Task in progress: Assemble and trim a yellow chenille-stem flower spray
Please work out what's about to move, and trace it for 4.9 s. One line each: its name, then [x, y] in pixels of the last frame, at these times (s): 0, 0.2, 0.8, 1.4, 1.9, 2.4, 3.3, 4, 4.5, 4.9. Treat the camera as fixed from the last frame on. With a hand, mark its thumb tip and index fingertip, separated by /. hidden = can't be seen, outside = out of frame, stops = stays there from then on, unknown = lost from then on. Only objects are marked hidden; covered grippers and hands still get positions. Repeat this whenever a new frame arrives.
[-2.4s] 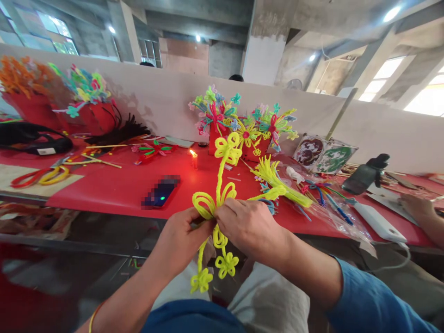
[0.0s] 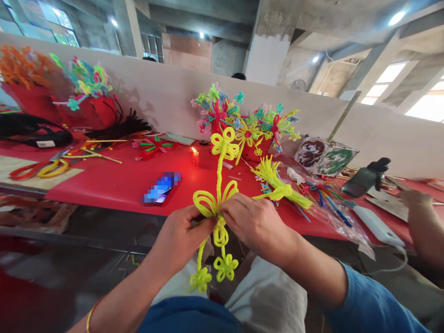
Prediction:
left hand: [213, 222]/[218, 225] [214, 221]/[219, 224] [214, 223]/[221, 223] [215, 223]/[219, 228] [216, 223]/[218, 231] [216, 223]/[221, 227] [216, 226]/[220, 230] [214, 225]/[220, 223] [212, 217]/[217, 210] [216, 217]/[218, 209]
right hand: [226, 213]/[225, 217] [222, 222]/[223, 222] [224, 217]/[223, 219] [222, 222]/[218, 221] [224, 224]/[223, 226] [223, 219]/[225, 223] [222, 224]/[222, 225] [221, 224]/[218, 223] [229, 220]/[226, 222] [220, 232]/[213, 229]

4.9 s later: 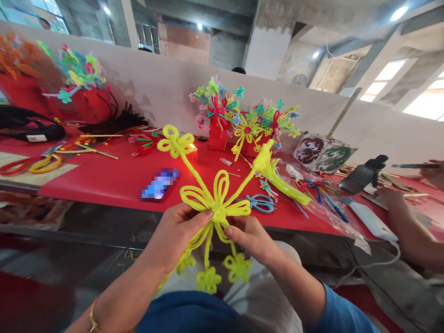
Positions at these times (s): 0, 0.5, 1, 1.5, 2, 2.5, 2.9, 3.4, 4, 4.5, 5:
yellow chenille-stem flower spray: [219, 214] [212, 211] [210, 214] [217, 207] [213, 202] [214, 201] [215, 202] [214, 198] stops
left hand: [216, 212]/[217, 205] [211, 210]/[213, 204] [207, 212]/[211, 208] [213, 205]/[217, 203] [211, 200]/[211, 201] [214, 206]/[216, 204] stops
right hand: [220, 228]/[212, 225] [211, 216]/[210, 209] [211, 217]/[209, 214] [217, 208]/[215, 208] [225, 209]/[223, 211] [215, 200]/[214, 204] [218, 202]/[218, 206] [217, 197]/[218, 202] [216, 198]/[215, 203] stops

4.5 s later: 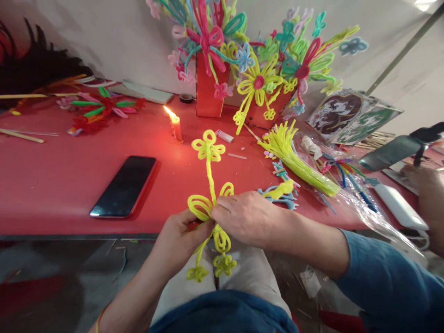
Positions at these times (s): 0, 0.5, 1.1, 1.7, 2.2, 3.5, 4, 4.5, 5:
yellow chenille-stem flower spray: [216, 214] [213, 214] [212, 215] [210, 218] [218, 230] [211, 218] [211, 217] [212, 221] [211, 226]
left hand: [219, 227]/[221, 217] [214, 228]/[216, 222] [215, 228]/[217, 218] [213, 223]/[215, 212] [212, 224]/[214, 226] [215, 225]/[217, 217] [214, 227]/[216, 218] [213, 233]/[214, 227] [216, 238]/[220, 232]
right hand: [220, 216]/[222, 220] [216, 218]/[221, 222] [216, 217]/[216, 219] [216, 214]/[218, 219] [226, 199]/[226, 204] [216, 215]/[219, 219] [218, 214]/[220, 220] [214, 221]/[216, 223] [213, 228]/[215, 230]

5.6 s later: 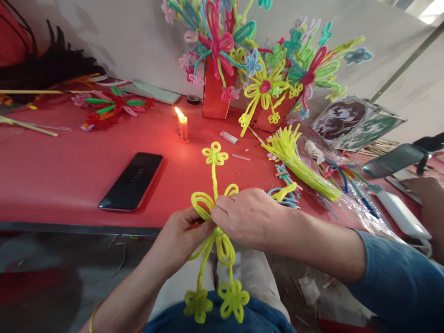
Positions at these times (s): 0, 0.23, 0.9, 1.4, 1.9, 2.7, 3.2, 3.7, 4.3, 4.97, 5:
yellow chenille-stem flower spray: [217, 217] [218, 218] [222, 234] [217, 216] [210, 230] [219, 214] [216, 211] [214, 209] stops
blue-handled scissors: [270, 195] [270, 195] [270, 195] [270, 195] [270, 195] [270, 195] [270, 195] [270, 195] [266, 200] [306, 246] [312, 246]
left hand: [219, 226]/[223, 218] [220, 226]/[224, 222] [223, 234]/[230, 230] [220, 226]/[221, 219] [210, 226]/[208, 235] [223, 222]/[226, 215] [217, 217]/[220, 207] [209, 205]/[210, 202] [210, 201]/[204, 202] [209, 200]/[207, 198] [210, 200]/[208, 198]
right hand: [221, 216]/[222, 219] [223, 217]/[223, 221] [224, 223]/[227, 227] [222, 213]/[224, 217] [230, 205]/[235, 209] [224, 212]/[228, 219] [221, 211]/[223, 212] [244, 198]/[240, 202] [277, 206]/[265, 195] [309, 261]/[295, 254] [307, 265]/[293, 257]

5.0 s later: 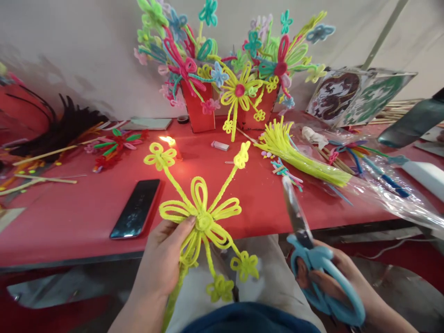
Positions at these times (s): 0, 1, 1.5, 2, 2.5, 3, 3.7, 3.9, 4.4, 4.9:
yellow chenille-stem flower spray: [203, 221] [214, 230] [217, 233] [216, 234] [204, 227] [197, 226] [196, 232] stops
blue-handled scissors: [307, 248] [270, 227] [273, 228] [274, 228] [292, 211] [280, 234] [271, 231] [272, 230] [274, 231] [278, 230]
left hand: [196, 217]/[195, 215] [210, 228]/[211, 219] [212, 231]/[209, 226] [210, 229]/[209, 219] [199, 222]/[198, 216] [196, 225]/[194, 221] [196, 227]/[197, 220] [199, 226]/[200, 216] [202, 229]/[204, 218] [200, 227]/[203, 221]
right hand: [309, 270]/[295, 261] [284, 231]/[271, 207] [292, 229]/[273, 209] [295, 227]/[276, 209] [309, 223]/[297, 199] [298, 240]/[279, 214] [293, 234]/[275, 214] [295, 233]/[278, 213] [295, 236]/[280, 214] [300, 234]/[283, 213]

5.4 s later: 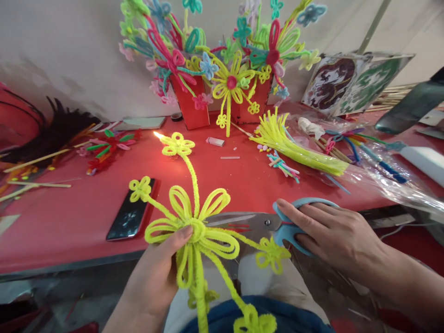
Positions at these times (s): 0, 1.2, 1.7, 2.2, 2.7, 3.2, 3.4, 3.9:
blue-handled scissors: [273, 223] [279, 223] [279, 221] [279, 223] [280, 224] [280, 224] [282, 224] [291, 219]
left hand: [195, 226]/[198, 221] [201, 227]/[200, 223] [204, 227]/[201, 224] [204, 227]/[204, 226] stops
right hand: [295, 227]/[276, 206] [302, 225]/[282, 205] [304, 225]/[283, 204] [305, 226]/[283, 206] [306, 227]/[283, 207] [305, 228]/[284, 208] [309, 226]/[285, 207] [320, 220]/[294, 201]

